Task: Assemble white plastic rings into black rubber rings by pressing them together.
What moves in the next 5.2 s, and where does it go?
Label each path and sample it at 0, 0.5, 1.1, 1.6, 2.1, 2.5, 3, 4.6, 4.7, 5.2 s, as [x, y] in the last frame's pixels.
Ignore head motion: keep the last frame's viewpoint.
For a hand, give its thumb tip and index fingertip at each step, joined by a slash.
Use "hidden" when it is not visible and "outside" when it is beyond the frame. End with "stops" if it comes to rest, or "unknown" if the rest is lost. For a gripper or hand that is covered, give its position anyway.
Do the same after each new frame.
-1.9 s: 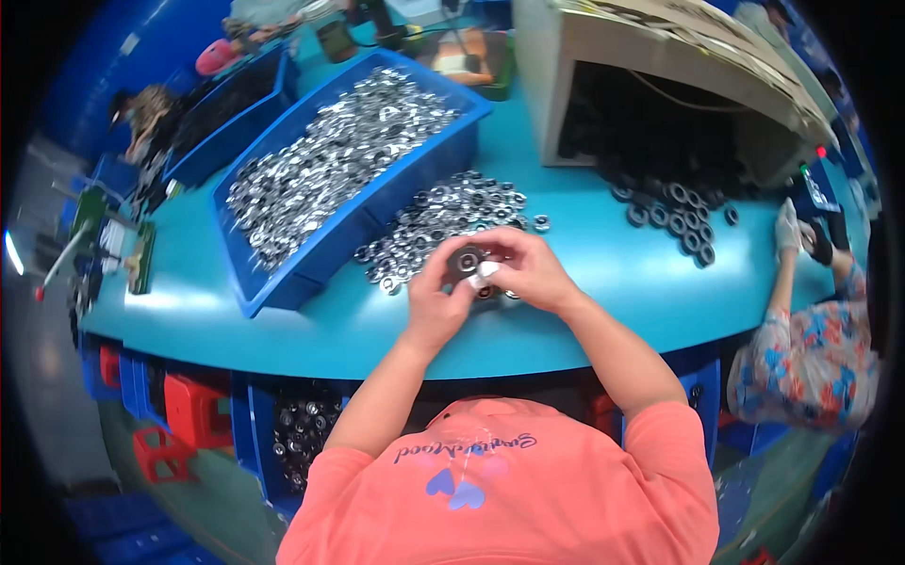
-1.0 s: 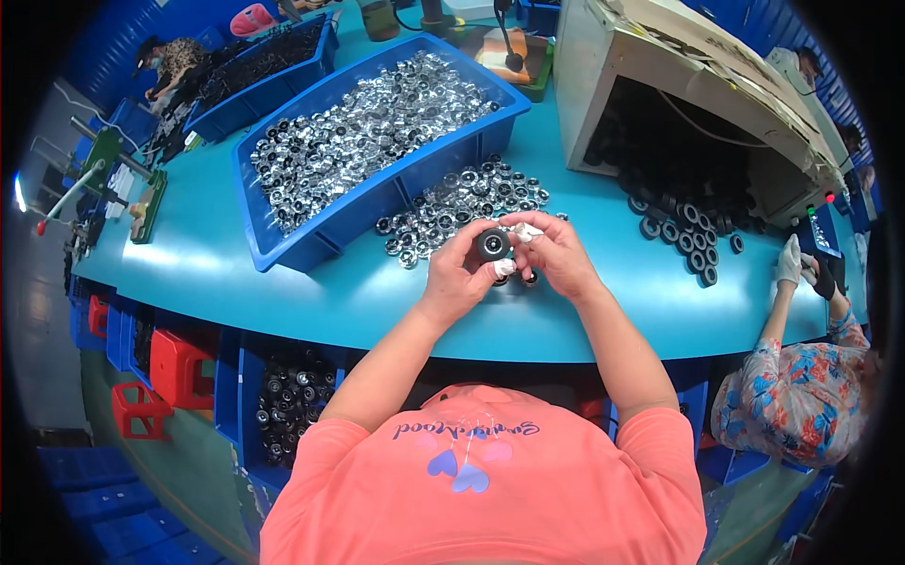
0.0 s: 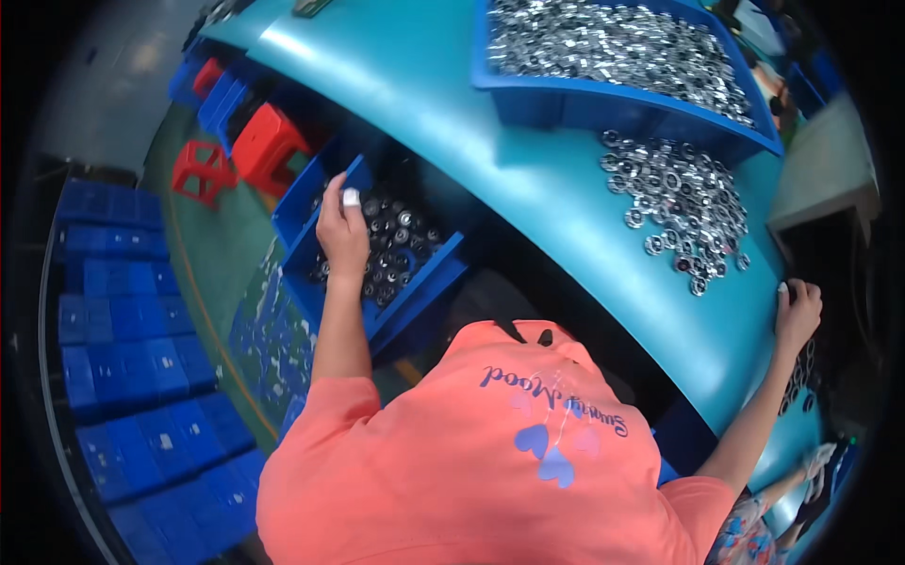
black rubber ring: [749, 310] [655, 291] [697, 218] [691, 209] [692, 200] [684, 200] [688, 204] [700, 215] [701, 214] [688, 213]
chrome plastic hub: hidden hidden [717, 265] [725, 223] [729, 234] [722, 227] [705, 228] [700, 225] [701, 226] [688, 216]
left hand: [354, 198]/[349, 179] [658, 264]/[677, 263] [691, 179]/[711, 224] [685, 178]/[706, 202] [679, 174]/[688, 191] [673, 165]/[700, 186] [677, 171]/[699, 193] [697, 205]/[706, 205] [697, 210]/[706, 208] [693, 217]/[702, 208]
right hand: [789, 288]/[795, 281] [652, 316]/[665, 295] [712, 279]/[725, 258] [721, 232]/[728, 210] [726, 243]/[731, 221] [719, 243]/[724, 213] [704, 241]/[710, 216] [702, 244]/[715, 229] [702, 244]/[715, 229] [695, 243]/[702, 220]

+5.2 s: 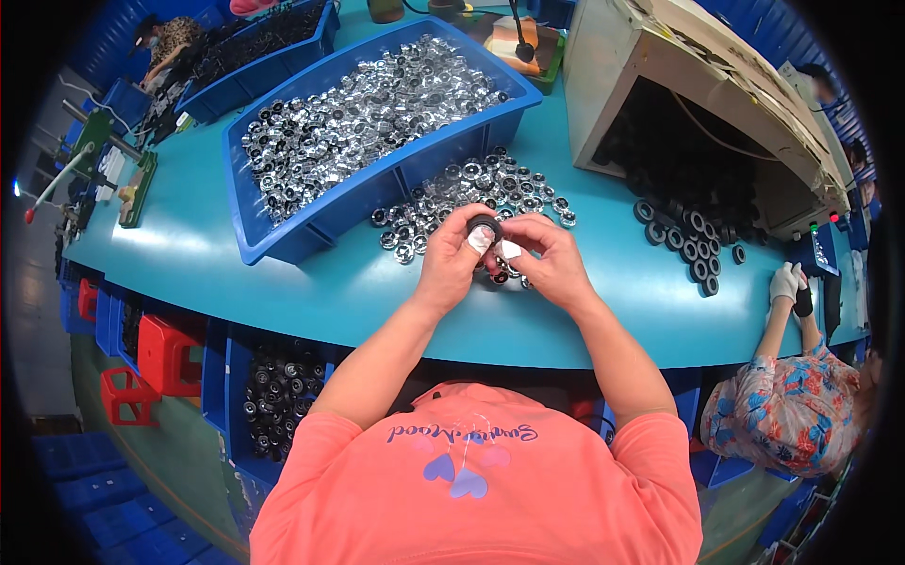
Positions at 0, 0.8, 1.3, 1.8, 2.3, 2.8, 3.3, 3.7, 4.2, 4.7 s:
black rubber ring: [484, 230] [487, 229] [504, 224] [486, 242] [486, 244] [504, 247] [313, 324] hidden hidden hidden
chrome plastic hub: [485, 233] [487, 231] [504, 225] [488, 242] [490, 244] [504, 247] [313, 324] hidden hidden hidden
left hand: [489, 231]/[495, 216] [488, 230]/[497, 212] [510, 250]/[501, 196] [490, 256]/[488, 216] [497, 260]/[491, 219] [513, 266]/[512, 224] [335, 326]/[305, 299] [313, 331]/[303, 308] [488, 222]/[517, 207] [478, 228]/[503, 205]
right hand: [507, 250]/[502, 226] [509, 249]/[502, 224] [516, 243]/[507, 222] [494, 246]/[492, 236] [494, 246]/[489, 236] [527, 238]/[509, 215] [620, 208]/[617, 190] [628, 193]/[637, 184] [544, 241]/[545, 213] [563, 233]/[560, 208]

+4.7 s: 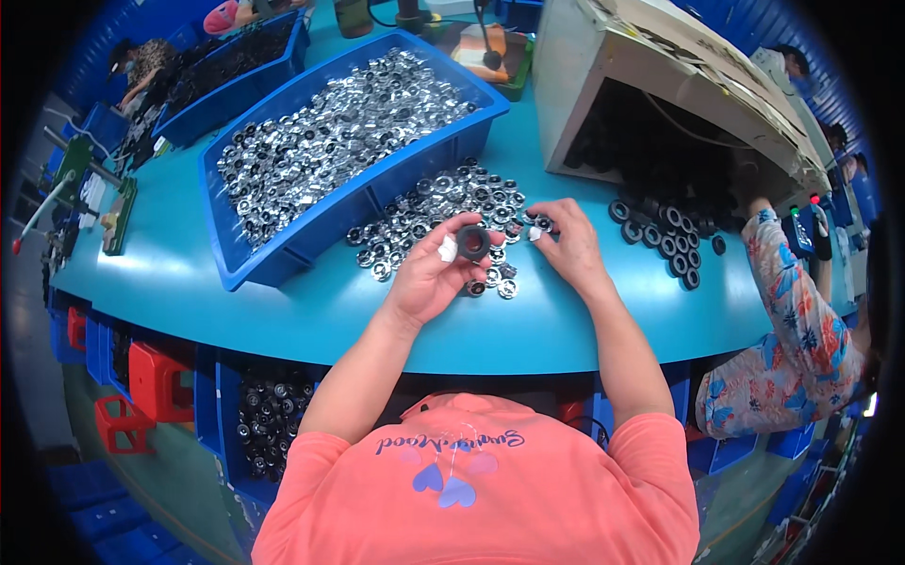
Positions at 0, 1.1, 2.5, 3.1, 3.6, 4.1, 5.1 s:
black rubber ring: [472, 243] [454, 235] [468, 226] [450, 237] [458, 236] stops
chrome plastic hub: [543, 225] [496, 214] [478, 238] [451, 240] [458, 240] stops
left hand: [452, 241]/[476, 216] [426, 234]/[444, 235] [470, 245]/[469, 209] [455, 235]/[462, 225] [461, 240]/[467, 220] [462, 234]/[465, 211] [481, 250]/[468, 204]
right hand: [539, 239]/[535, 214] [497, 230]/[497, 201] [484, 245]/[483, 226] [473, 252]/[467, 233] [473, 252]/[469, 226] [472, 249]/[468, 222] [483, 239]/[471, 218]

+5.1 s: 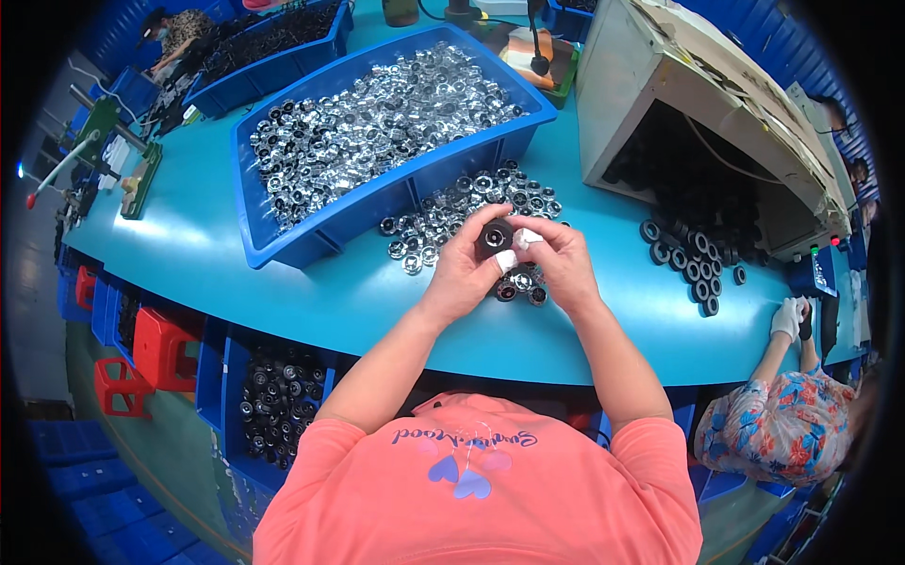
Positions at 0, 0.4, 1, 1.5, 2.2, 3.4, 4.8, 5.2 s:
black rubber ring: [495, 237] [500, 241] [501, 237] [503, 238] [511, 243] [514, 239] [404, 285] hidden
chrome plastic hub: [493, 237] [499, 243] [503, 237] [503, 237] [512, 242] [516, 240] [404, 285] hidden
left hand: [516, 256]/[507, 208] [506, 258]/[506, 214] [515, 260]/[509, 210] [513, 257]/[508, 221] [519, 268]/[516, 220] [508, 257]/[513, 221] [427, 286]/[411, 256] [265, 363]/[252, 348]
right hand: [518, 245]/[508, 222] [511, 251]/[505, 228] [525, 242]/[510, 224] [525, 242]/[508, 227] [526, 229]/[514, 239] [529, 228]/[513, 233] [564, 215]/[557, 210] [612, 192]/[621, 169]

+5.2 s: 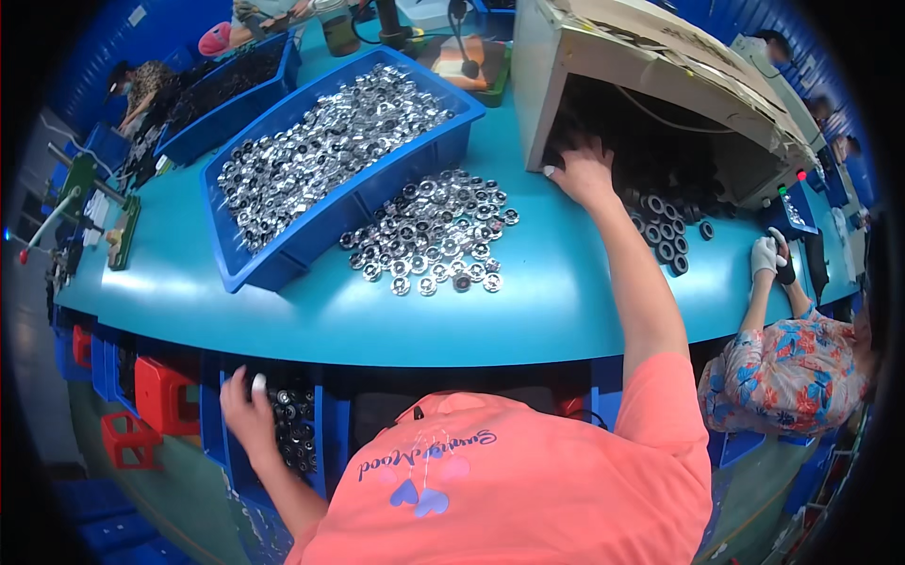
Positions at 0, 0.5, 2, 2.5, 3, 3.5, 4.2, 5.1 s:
black rubber ring: hidden [491, 237] [438, 217] [436, 225] [444, 228] stops
chrome plastic hub: hidden hidden [470, 200] [466, 218] [460, 226] [459, 228] [449, 227] [481, 220]
left hand: [256, 386]/[243, 374] [460, 236]/[478, 218] [425, 221]/[438, 210] [410, 216]/[437, 226] [414, 216]/[440, 230] [414, 216]/[439, 231] [413, 218]/[436, 212] [426, 228]/[448, 202]
right hand: [557, 174]/[562, 150] [496, 256]/[501, 216] [472, 219]/[462, 191] [470, 235]/[459, 204] [466, 241]/[455, 217] [464, 242]/[452, 221] [465, 237]/[453, 233] [480, 225]/[476, 201]

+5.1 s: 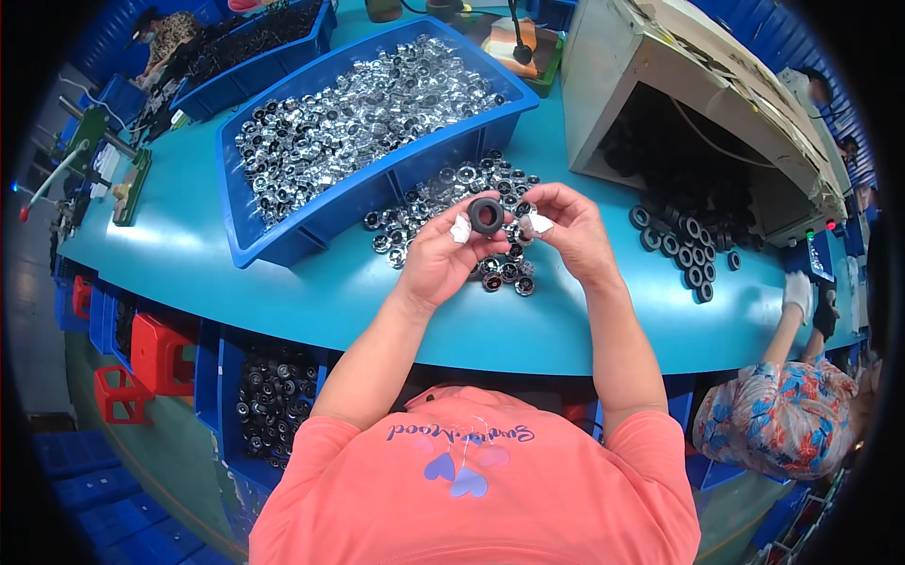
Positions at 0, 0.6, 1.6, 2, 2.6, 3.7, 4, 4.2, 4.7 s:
black rubber ring: [485, 216] [486, 216] [481, 219] [470, 218] [458, 226] [469, 227] [470, 224] [463, 224] [470, 224]
chrome plastic hub: [525, 220] [521, 215] hidden hidden [460, 229] hidden hidden hidden hidden
left hand: [466, 221]/[491, 195] [465, 221]/[491, 198] [472, 221]/[480, 195] [470, 220]/[475, 200] [464, 223]/[465, 210] [469, 223]/[475, 206] [465, 218]/[475, 203] [456, 220]/[464, 204] [476, 227]/[480, 206]
right hand: [524, 225]/[522, 199] [520, 219]/[513, 195] [500, 235]/[497, 214] [493, 240]/[489, 216] [482, 239]/[474, 229] [485, 234]/[482, 218] [486, 229]/[481, 215] [481, 228]/[476, 216] [488, 229]/[482, 220]

